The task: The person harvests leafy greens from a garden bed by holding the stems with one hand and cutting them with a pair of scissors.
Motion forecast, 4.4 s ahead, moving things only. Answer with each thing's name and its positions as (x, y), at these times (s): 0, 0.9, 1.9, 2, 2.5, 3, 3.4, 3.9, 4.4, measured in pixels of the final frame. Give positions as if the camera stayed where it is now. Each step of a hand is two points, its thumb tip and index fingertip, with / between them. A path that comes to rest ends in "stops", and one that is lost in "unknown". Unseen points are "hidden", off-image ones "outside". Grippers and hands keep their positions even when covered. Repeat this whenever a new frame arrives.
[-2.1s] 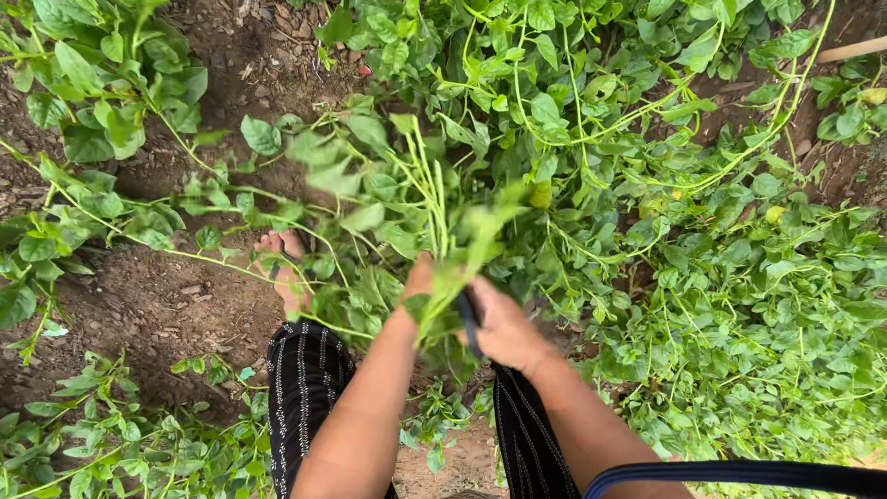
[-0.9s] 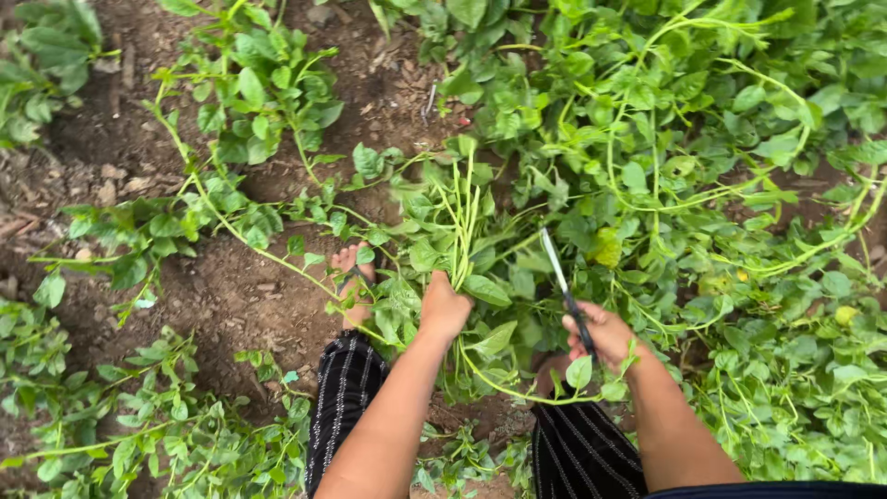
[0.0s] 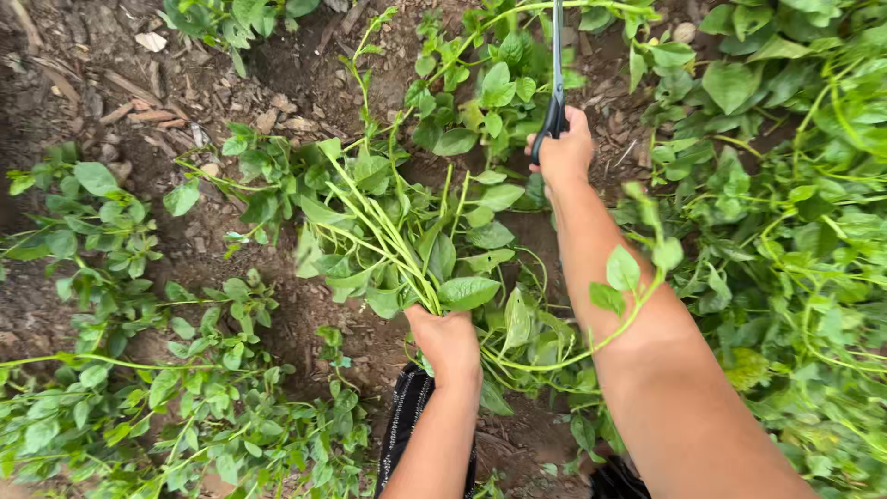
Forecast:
black-handled scissors: (557, 94) (499, 160) (507, 384) (596, 354) (586, 311) (576, 272) (575, 267) (677, 255) (672, 199)
bunch of leafy green stems: (413, 256) (406, 271) (502, 265) (483, 253) (458, 248) (451, 246) (460, 238) (525, 245) (531, 244)
left hand: (461, 297)/(436, 296) (450, 297)/(423, 297) (523, 307)/(525, 288) (500, 297)/(497, 273) (468, 286)/(461, 264) (462, 277)/(455, 258) (470, 274)/(465, 253) (544, 276)/(520, 245) (555, 281)/(532, 252)
right hand: (533, 137)/(556, 111) (473, 191)/(485, 168) (530, 409)/(529, 359) (566, 364)/(590, 312) (583, 332)/(570, 325) (568, 287)/(559, 288) (560, 295)/(565, 284) (674, 293)/(691, 259) (655, 238)/(679, 202)

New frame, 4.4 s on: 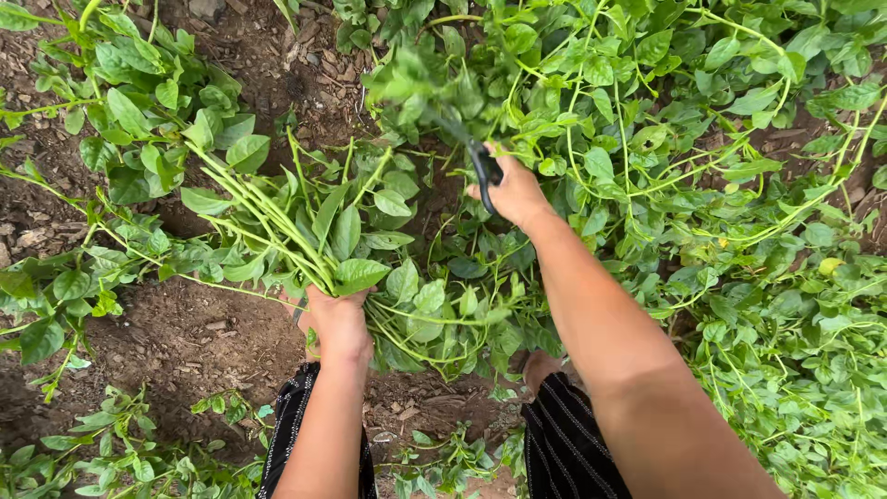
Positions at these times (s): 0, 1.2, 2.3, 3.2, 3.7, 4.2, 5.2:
black-handled scissors: (474, 150) (473, 222) (509, 124) (495, 243) (462, 252) (449, 293) (508, 287)
bunch of leafy green stems: (330, 249) (343, 249) (331, 249) (337, 292) (350, 279) (392, 258) (400, 258)
left hand: (369, 276)/(337, 256) (377, 277)/(358, 263) (368, 277)/(342, 262) (384, 332)/(360, 310) (386, 311)/(367, 306) (439, 304)/(419, 293) (432, 295)/(418, 281)
right hand: (470, 194)/(486, 149) (502, 239)/(497, 225) (531, 138)/(526, 111) (530, 272)/(512, 232) (480, 290)/(469, 261) (438, 337)/(451, 306) (513, 304)/(514, 313)

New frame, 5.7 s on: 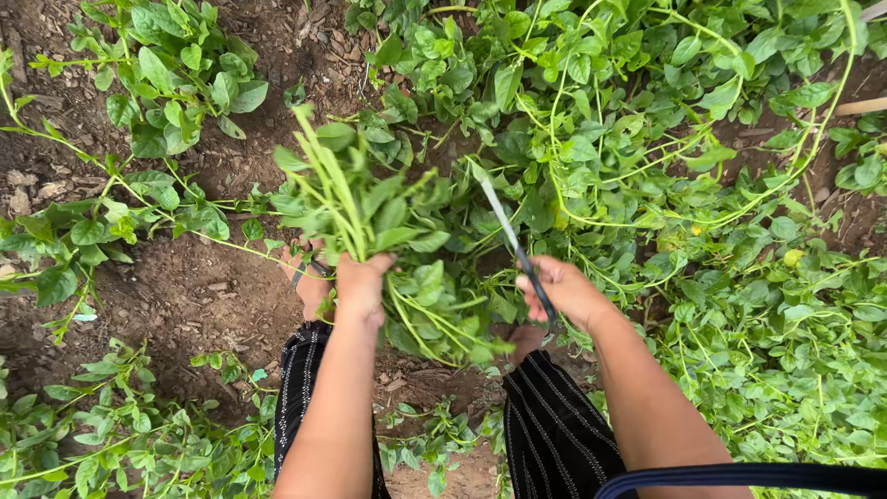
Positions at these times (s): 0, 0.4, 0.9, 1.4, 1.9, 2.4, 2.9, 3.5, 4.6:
black-handled scissors: (521, 258) (480, 151) (500, 188) (676, 233) (679, 274) (565, 278) (597, 292) (627, 257) (579, 254)
bunch of leafy green stems: (371, 229) (278, 240) (336, 224) (432, 227) (501, 242) (539, 207) (512, 208) (508, 210) (491, 227)
left hand: (393, 256)/(387, 240) (305, 270)/(287, 250) (367, 259)/(355, 240) (456, 272)/(440, 246) (526, 289)/(510, 266) (557, 260)/(548, 260) (519, 240)/(494, 219) (517, 247)/(504, 230) (496, 266)/(481, 244)
right hand: (516, 285)/(516, 264) (488, 186)/(497, 158) (512, 216)/(515, 188) (663, 272)/(686, 244) (641, 305)/(653, 281) (559, 317)/(584, 289) (600, 307)/(586, 301) (624, 271)/(613, 279) (569, 271)/(565, 264)

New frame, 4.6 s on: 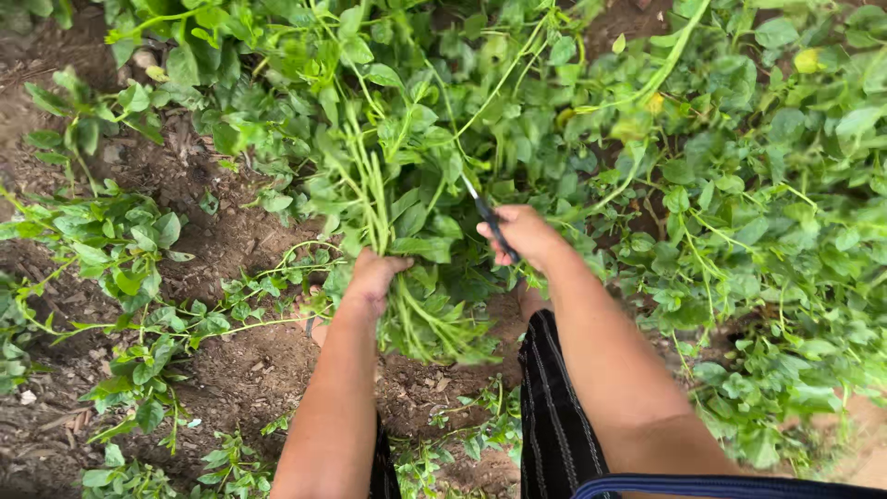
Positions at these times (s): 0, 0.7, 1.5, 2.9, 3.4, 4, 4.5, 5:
black-handled scissors: (484, 209) (592, 124) outside (366, 457) outside (480, 207) (553, 304) (492, 318)
bunch of leafy green stems: (391, 229) (285, 323) (302, 292) (427, 221) (391, 279) (344, 340) (332, 346) (377, 215)
left hand: (410, 259)/(396, 246) (290, 354)/(279, 332) (328, 312)/(312, 293) (435, 267)/(446, 255) (420, 325)/(414, 298) (410, 426)/(402, 377) (336, 409)/(333, 359) (433, 264)/(413, 257)
right hand: (478, 230)/(480, 225) (575, 169)/(596, 144) outside outside outside (458, 234)/(461, 224) (509, 325)/(523, 311) (461, 368)/(473, 332)

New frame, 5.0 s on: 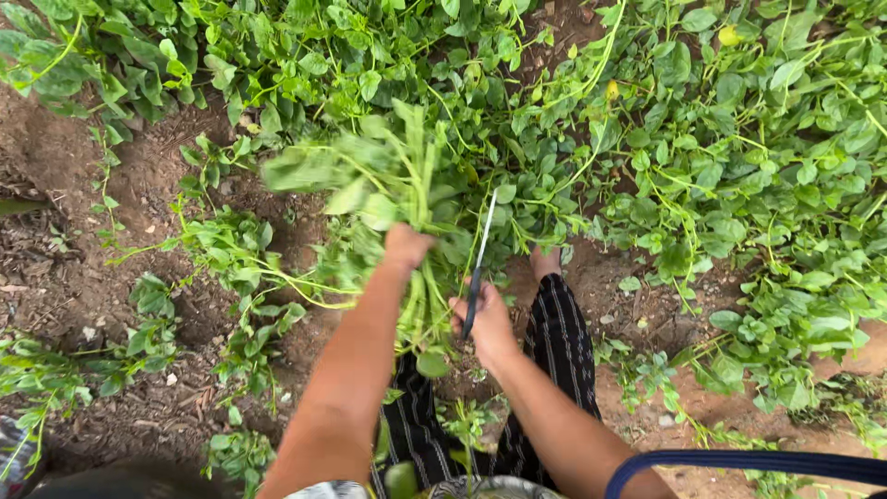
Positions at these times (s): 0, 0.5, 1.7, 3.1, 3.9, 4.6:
black-handled scissors: (478, 270) (512, 245) (527, 219) (512, 190) (519, 240) (455, 272)
bunch of leafy green stems: (395, 208) (421, 229) (397, 233) (141, 261) outside outside
left hand: (439, 240)/(426, 238) (445, 248)/(431, 244) (409, 268)/(407, 259) (196, 359)/(179, 294) (58, 416)/(21, 372) outside
right hand: (456, 306)/(468, 283) (501, 260)/(507, 256) (512, 233)/(518, 231) (500, 258)/(499, 192) (509, 297)/(507, 251) (451, 326)/(452, 281)

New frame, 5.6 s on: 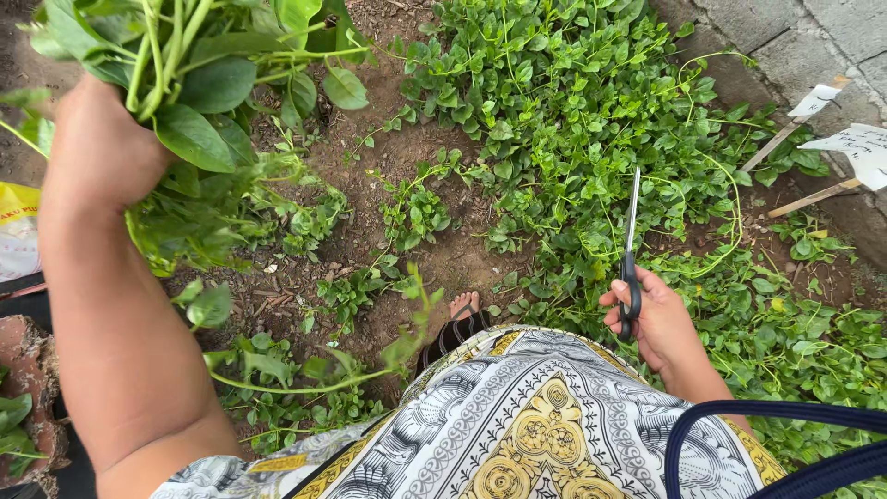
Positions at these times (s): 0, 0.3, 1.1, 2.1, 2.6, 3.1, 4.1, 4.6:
black-handled scissors: (629, 258) (636, 259) (709, 293) (847, 375) outside outside (821, 314) (763, 191)
bunch of leafy green stems: (201, 97) (198, 53) (456, 156) (609, 158) (734, 147) (799, 122) (722, 162) (648, 162)
left hand: (199, 117)/(167, 63) (204, 73)/(174, 15) (449, 188)/(452, 165) (600, 207)/(596, 194) (715, 193)/(715, 171) (764, 176)/(771, 151) (714, 191)/(712, 175) (652, 184)/(647, 173)
right hand: (618, 285)/(619, 268) (624, 286)/(623, 270) (688, 313)/(686, 300) (823, 384)/(810, 377) outside (884, 478)/(875, 478) (802, 321)/(811, 322) (744, 207)/(770, 203)

